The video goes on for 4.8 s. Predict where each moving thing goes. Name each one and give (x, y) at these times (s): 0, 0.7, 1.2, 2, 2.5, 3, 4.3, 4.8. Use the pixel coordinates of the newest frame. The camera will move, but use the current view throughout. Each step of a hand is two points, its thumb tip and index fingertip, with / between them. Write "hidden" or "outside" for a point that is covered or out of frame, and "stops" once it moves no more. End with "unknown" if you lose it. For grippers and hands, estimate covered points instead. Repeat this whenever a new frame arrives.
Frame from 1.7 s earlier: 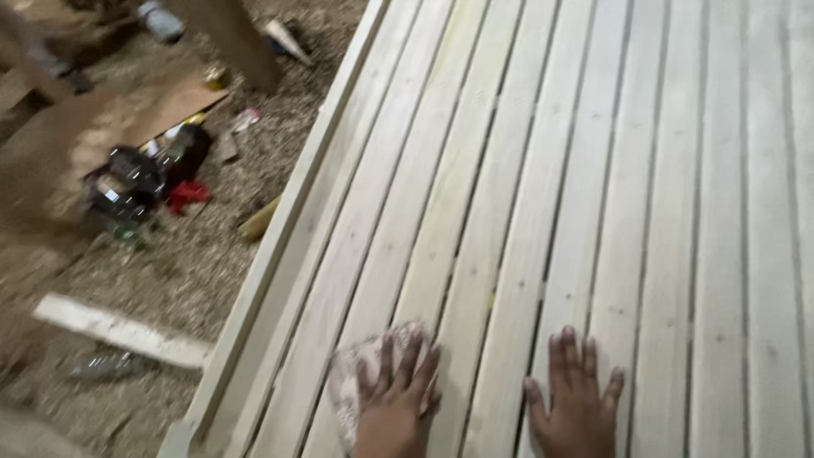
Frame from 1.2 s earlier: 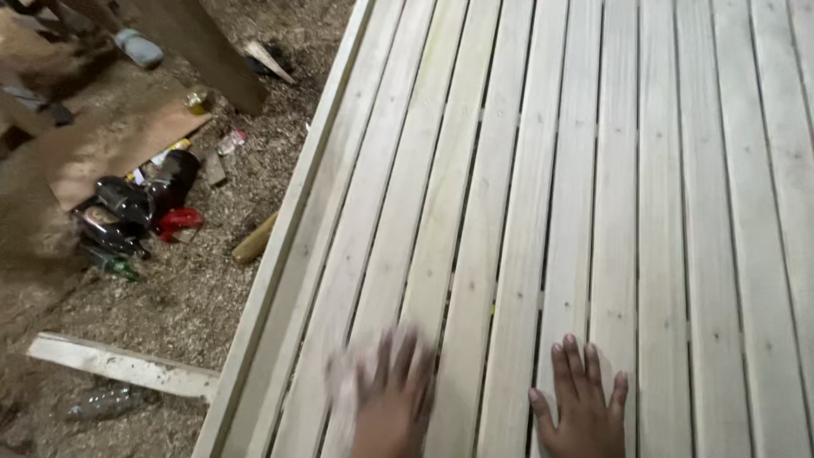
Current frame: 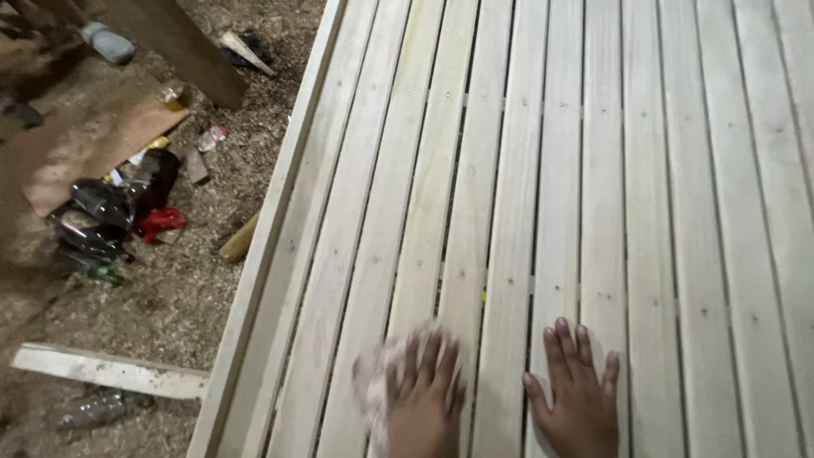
sheet of sandpaper with printed backing: (403, 379) (441, 264) (442, 262) (419, 410) (432, 407) (423, 425) (291, 406) (323, 400)
left hand: (461, 378)/(450, 336) (492, 292)/(488, 251) (495, 280)/(489, 245) (481, 400)/(470, 353) (484, 380)/(467, 344) (474, 391)/(449, 356) (328, 421)/(287, 421) (347, 433)/(293, 447)
right hand: (528, 373)/(553, 327) (523, 380)/(548, 333) (524, 382)/(549, 335) (518, 369)/(543, 322) (532, 382)/(545, 337) (546, 408)/(553, 361) (547, 397)/(554, 352) (532, 391)/(539, 345)

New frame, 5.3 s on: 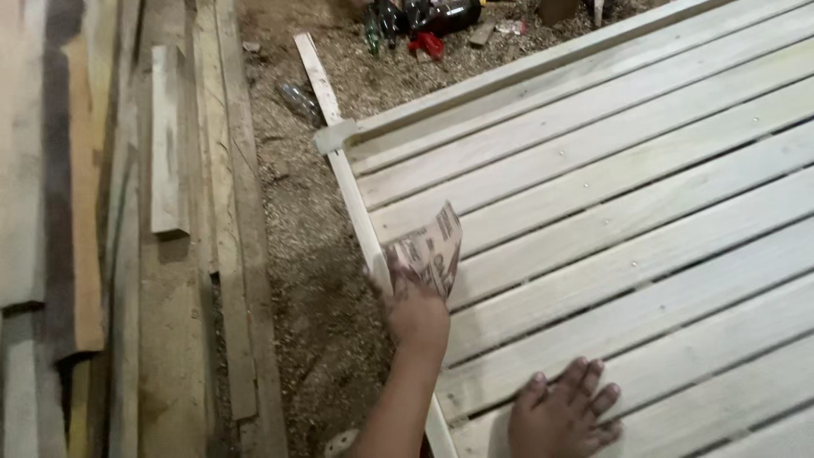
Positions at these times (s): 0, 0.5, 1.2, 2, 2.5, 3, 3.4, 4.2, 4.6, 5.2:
sheet of sandpaper with printed backing: (424, 253) (427, 246) (462, 308) (525, 364) (461, 258) (469, 287) (466, 296) (462, 274) (438, 221) (436, 212)
left hand: (435, 295)/(426, 269) (429, 281)/(415, 272) (452, 331)/(422, 299) (489, 393)/(477, 377) (394, 251)/(385, 255) (390, 252)/(385, 263) (371, 254)/(384, 258) (379, 262)/(385, 265) (385, 266)/(390, 269) (374, 198)/(344, 166)
right hand: (540, 377)/(581, 363) (494, 370)/(526, 330) (488, 336)/(502, 292) (552, 379)/(545, 348) (430, 307)/(417, 275) (436, 341)/(423, 305) (427, 332)/(418, 298) (430, 319)/(411, 278) (400, 262)/(396, 225) (414, 257)/(393, 226)

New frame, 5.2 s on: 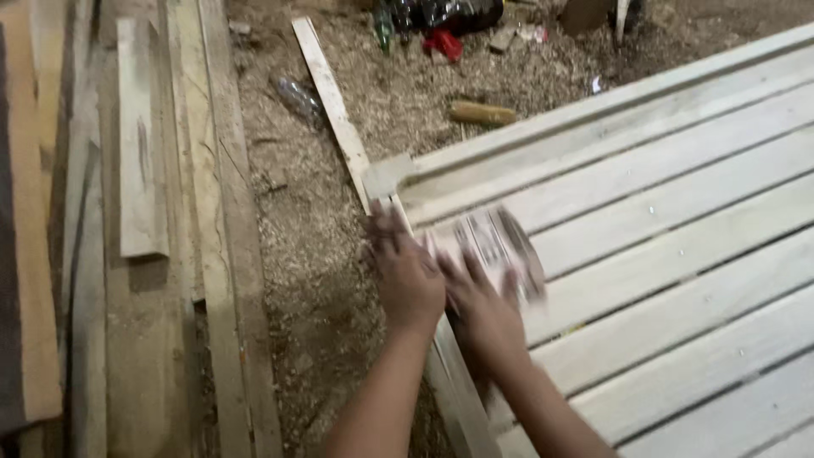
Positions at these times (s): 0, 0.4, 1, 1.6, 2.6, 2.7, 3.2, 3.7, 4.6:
sheet of sandpaper with printed backing: (485, 258) (464, 214) (475, 242) (504, 296) outside outside (547, 378) (717, 291) (568, 412)
left hand: (419, 245)/(384, 204) (413, 245)/(399, 203) (413, 258)/(401, 213) (405, 239)/(393, 197) (534, 419)/(511, 339) outside/(545, 369) (524, 419)/(552, 377) (702, 343)/(704, 307) (561, 433)/(608, 405)
right hand: (458, 310)/(433, 271) (429, 264)/(418, 228) (436, 286)/(422, 244) (467, 351)/(446, 315) outside outside (647, 413)/(694, 380) (709, 438)/(752, 419) (702, 432)/(749, 414)

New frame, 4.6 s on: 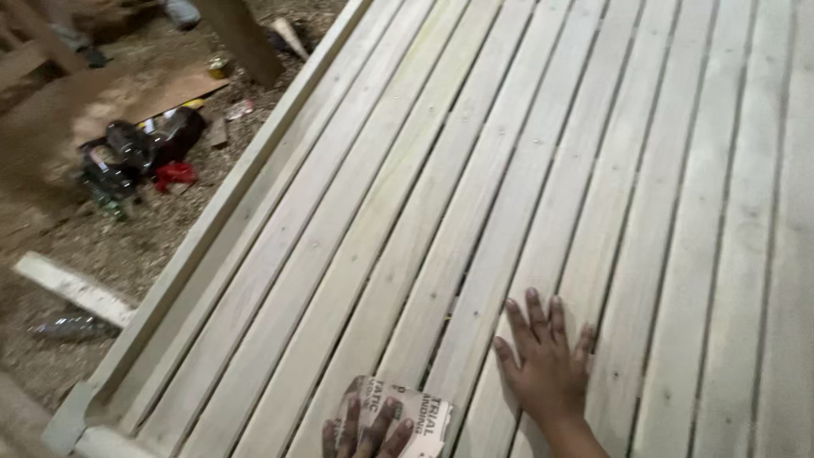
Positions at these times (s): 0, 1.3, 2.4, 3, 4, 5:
sheet of sandpaper with printed backing: (399, 422) (436, 398) (464, 320) (436, 341) (426, 419) (418, 438)
left hand: (417, 436)/(411, 396) (456, 430)/(468, 368) (481, 358)/(487, 318) (456, 378)/(456, 336) (460, 450)/(446, 397) outside/(446, 409)
right hand: (498, 341)/(513, 300) (519, 387)/(533, 346) (529, 385)/(537, 343) (528, 378)/(538, 336) (536, 410)/(533, 363) (532, 419)/(531, 371)

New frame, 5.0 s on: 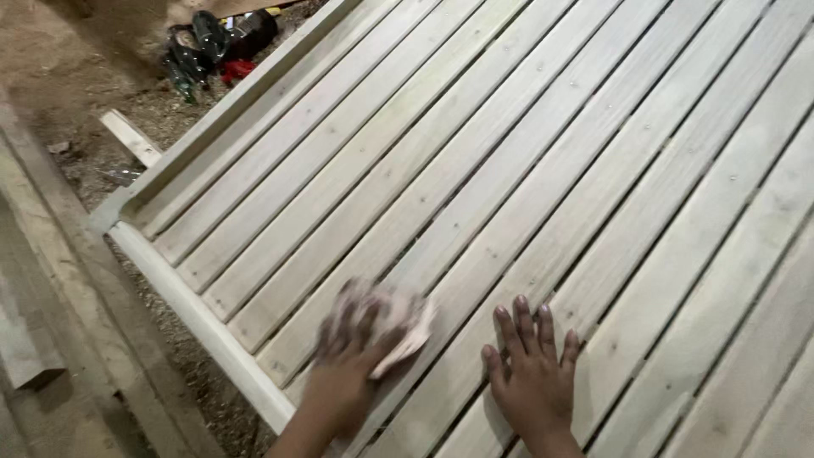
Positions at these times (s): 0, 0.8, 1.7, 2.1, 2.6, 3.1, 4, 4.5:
sheet of sandpaper with printed backing: (380, 328) (385, 292) (350, 345) (336, 316) (369, 332) (386, 332) (403, 338) (397, 337)
left hand: (409, 357)/(412, 312) (416, 337)/(405, 289) (386, 368)/(363, 322) (370, 343)/(350, 298) (397, 367)/(388, 314) (406, 374)/(411, 317) (412, 382)/(433, 334) (414, 383)/(427, 332)
right hand: (489, 349)/(503, 308) (504, 343)/(518, 301) (504, 340)/(518, 298) (500, 332)/(514, 291) (512, 350)/(525, 310) (518, 384)/(540, 342) (531, 427)/(557, 393) (526, 430)/(552, 397)

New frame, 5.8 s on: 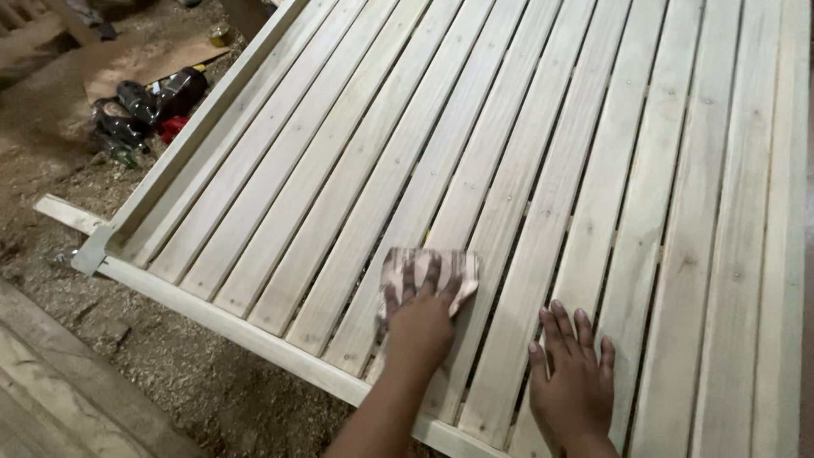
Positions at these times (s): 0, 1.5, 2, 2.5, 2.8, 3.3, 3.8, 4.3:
sheet of sandpaper with printed backing: (429, 285) (406, 344) (409, 368) (415, 394) (438, 342) (434, 364) (446, 350) (448, 359)
left hand: (452, 308)/(459, 274) (460, 345)/(438, 311) (460, 385)/(446, 347) (470, 408)/(446, 363) (489, 360)/(459, 322) (490, 376)/(469, 339) (502, 357)/(478, 317) (507, 367)/(481, 328)

